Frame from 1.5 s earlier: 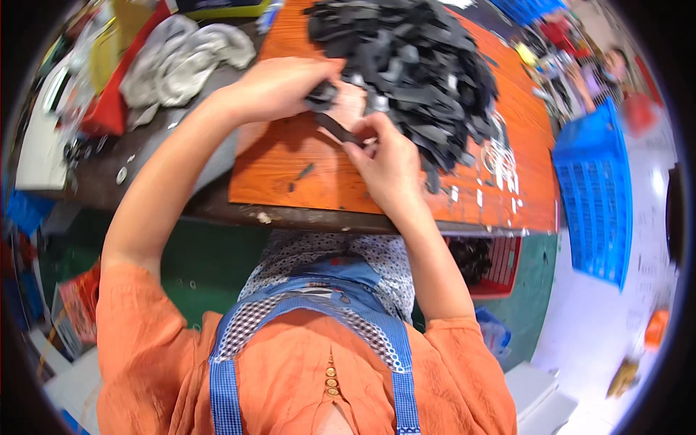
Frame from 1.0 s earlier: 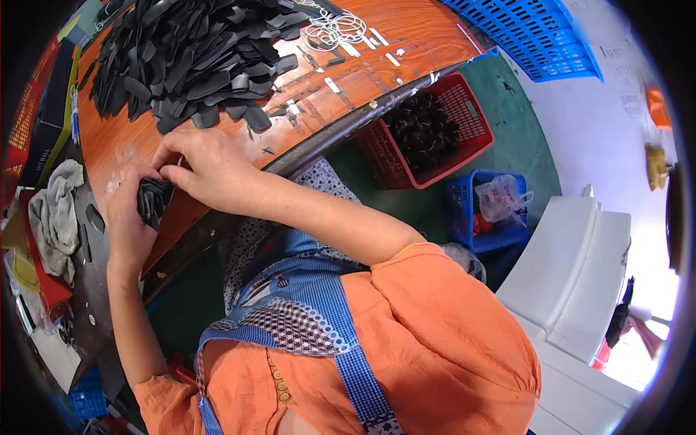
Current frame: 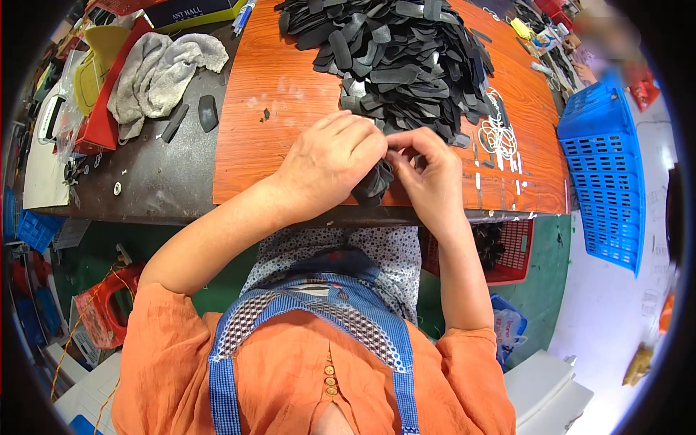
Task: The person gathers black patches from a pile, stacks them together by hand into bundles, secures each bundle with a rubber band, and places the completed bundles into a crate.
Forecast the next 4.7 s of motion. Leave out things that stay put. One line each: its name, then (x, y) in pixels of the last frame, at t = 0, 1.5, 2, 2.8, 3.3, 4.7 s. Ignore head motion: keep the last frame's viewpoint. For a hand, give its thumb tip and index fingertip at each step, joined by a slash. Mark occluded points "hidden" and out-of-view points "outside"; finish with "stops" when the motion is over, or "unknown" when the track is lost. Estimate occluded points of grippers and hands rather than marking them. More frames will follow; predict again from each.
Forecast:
bundle of black patches: (373, 183) (338, 109) (308, 121) (330, 158) (376, 172) (363, 188)
left hand: (364, 157)/(378, 145) (320, 114)/(337, 92) (318, 138)/(307, 110) (316, 161)/(329, 136) (366, 165)/(372, 134) (353, 183)/(366, 165)
right hand: (390, 156)/(387, 143) (417, 113)/(421, 106) (408, 114)/(411, 104) (430, 113)/(438, 105) (389, 136)/(395, 127) (446, 169)/(451, 150)

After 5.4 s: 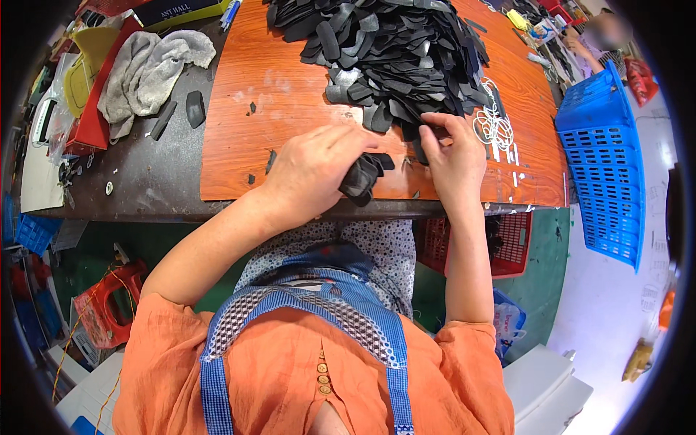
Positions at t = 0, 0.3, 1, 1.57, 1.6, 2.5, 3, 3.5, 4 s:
bundle of black patches: (363, 176) (355, 174) (347, 156) (365, 165) (366, 165) (361, 197) (360, 184) (332, 174) (336, 185)
left hand: (354, 166)/(367, 147) (343, 161)/(353, 143) (340, 158)/(349, 130) (352, 166)/(361, 143) (354, 165)/(364, 139) (351, 185)/(360, 167) (347, 182)/(358, 167) (324, 179)/(327, 148) (324, 185)/(334, 160)
right hand: (421, 133)/(430, 116) (408, 140)/(410, 127) (400, 143)/(414, 133) (415, 145)/(433, 133) (418, 141)/(435, 131) (420, 162)/(431, 157) (401, 142)/(405, 124) (383, 172)/(390, 152) (409, 140)/(414, 124)

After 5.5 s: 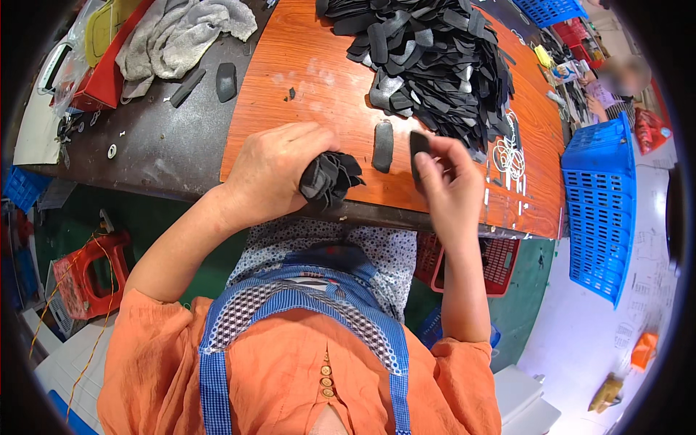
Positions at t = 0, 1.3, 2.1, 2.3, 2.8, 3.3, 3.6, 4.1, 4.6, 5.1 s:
bundle of black patches: (328, 179) (406, 160) (442, 174) (443, 148) (509, 134) (521, 145) (514, 120) (492, 104) (505, 112) (537, 156)
white rubber band: hidden hidden (486, 165) (500, 162) (512, 160) (515, 173) (496, 140) (496, 125) (492, 120) (543, 153)
left hand: (320, 183)/(330, 154) (400, 205)/(412, 158) (449, 220)/(454, 188) (450, 193)/(455, 162) (511, 173)/(518, 145) (505, 177)/(523, 148) (496, 141)/(517, 107) (473, 128)/(483, 88) (504, 150)/(509, 118) (518, 160)/(517, 121)
right hand: (415, 159)/(417, 144) (380, 159)/(402, 113) (491, 166)/(494, 168) (515, 154)/(509, 154) (524, 150)/(524, 143) (541, 162)/(531, 164) (464, 188)/(469, 172) (465, 181)/(470, 171) (502, 161)/(508, 149) (549, 154)/(546, 155)

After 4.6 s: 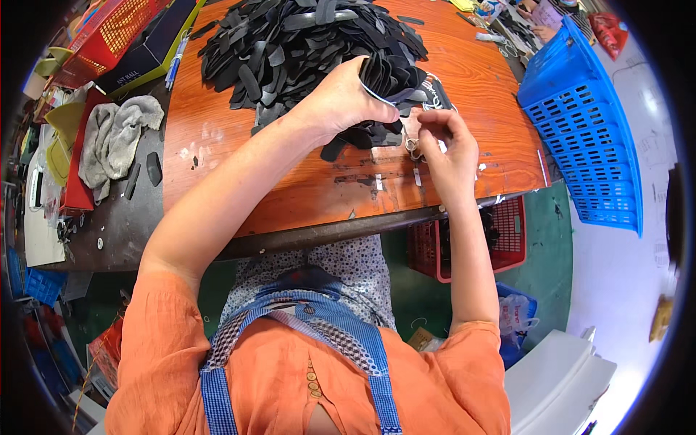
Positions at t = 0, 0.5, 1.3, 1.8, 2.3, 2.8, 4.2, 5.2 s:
bundle of black patches: (389, 79) (469, 106) (494, 110) stops
bundle of black patches: hidden hidden hidden (342, 117) (278, 157) (260, 201) (262, 192) (247, 197)
white rubber band: (375, 96) (473, 100) (501, 107) stops
left hand: (404, 120)/(402, 83) (433, 121)/(422, 80) (368, 83)/(373, 76) (341, 124)/(339, 112) (274, 156)/(273, 149) (253, 198)/(252, 194) (253, 197)/(248, 182) (240, 206)/(230, 196)
right hand: (423, 130)/(424, 115) (480, 97)/(483, 99) (410, 98)/(422, 94) (420, 102)/(414, 107) (312, 170)/(319, 168) (275, 191)/(273, 179) (294, 140)/(290, 122) (291, 157)/(280, 144)

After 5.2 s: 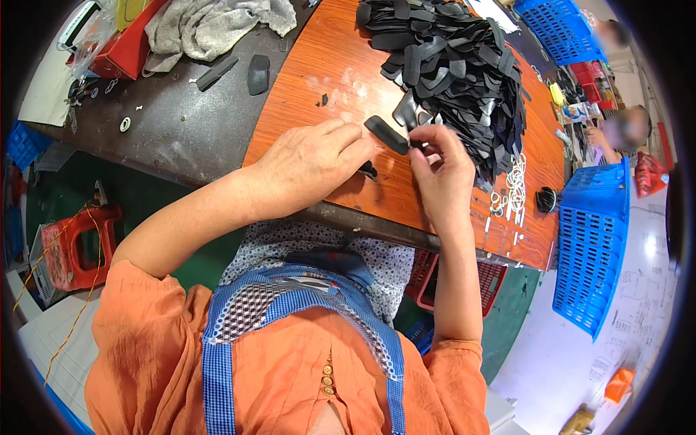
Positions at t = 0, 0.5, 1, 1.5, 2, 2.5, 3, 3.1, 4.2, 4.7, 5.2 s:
bundle of black patches: (368, 169) (388, 163) (384, 140) (378, 154) (385, 127) (357, 144) (390, 142) (400, 149) (382, 148) (382, 158) (383, 155)
left hand: (350, 172)/(351, 158) (371, 154)/(380, 138) (373, 132)/(377, 118) (362, 147)/(363, 137) (362, 162)/(367, 134) (348, 162)/(344, 138) (375, 153)/(381, 137) (387, 165)/(397, 142) (366, 157)/(378, 135) (371, 149)/(389, 137) (364, 160)/(383, 139)
right hand: (413, 154)/(414, 138) (389, 161)/(402, 145) (395, 141)/(406, 121) (388, 140)/(395, 122) (404, 83)/(424, 76) (391, 132)/(407, 120) (454, 132)/(461, 115) (464, 134)/(472, 120) (403, 162)/(412, 159) (386, 155)/(400, 146) (455, 108)/(457, 99)

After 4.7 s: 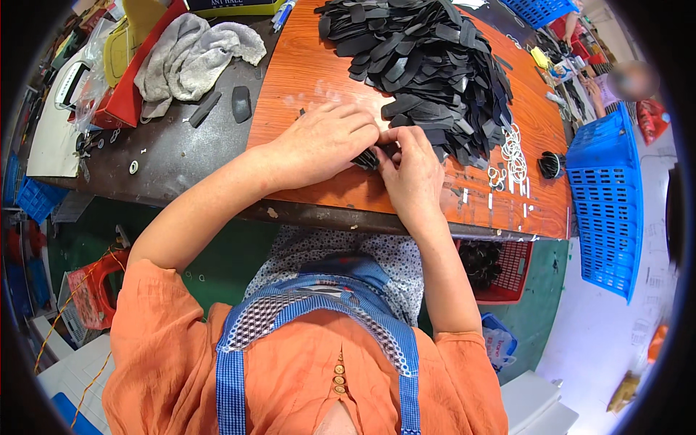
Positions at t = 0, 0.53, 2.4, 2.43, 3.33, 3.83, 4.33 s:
bundle of black patches: (368, 158) (371, 156) (416, 136) (419, 134) (420, 196) (388, 192) (403, 160)
left hand: (356, 151)/(370, 136) (353, 163)/(367, 140) (390, 131)/(405, 111) (394, 129)/(412, 109) (404, 182)/(414, 172) (371, 195)/(390, 176) (381, 162)/(400, 146)
right hand: (374, 155)/(384, 143) (430, 95)/(431, 86) (431, 128)/(429, 111) (427, 127)/(422, 109) (424, 187)/(426, 174) (411, 164)/(421, 146) (435, 142)/(436, 120)

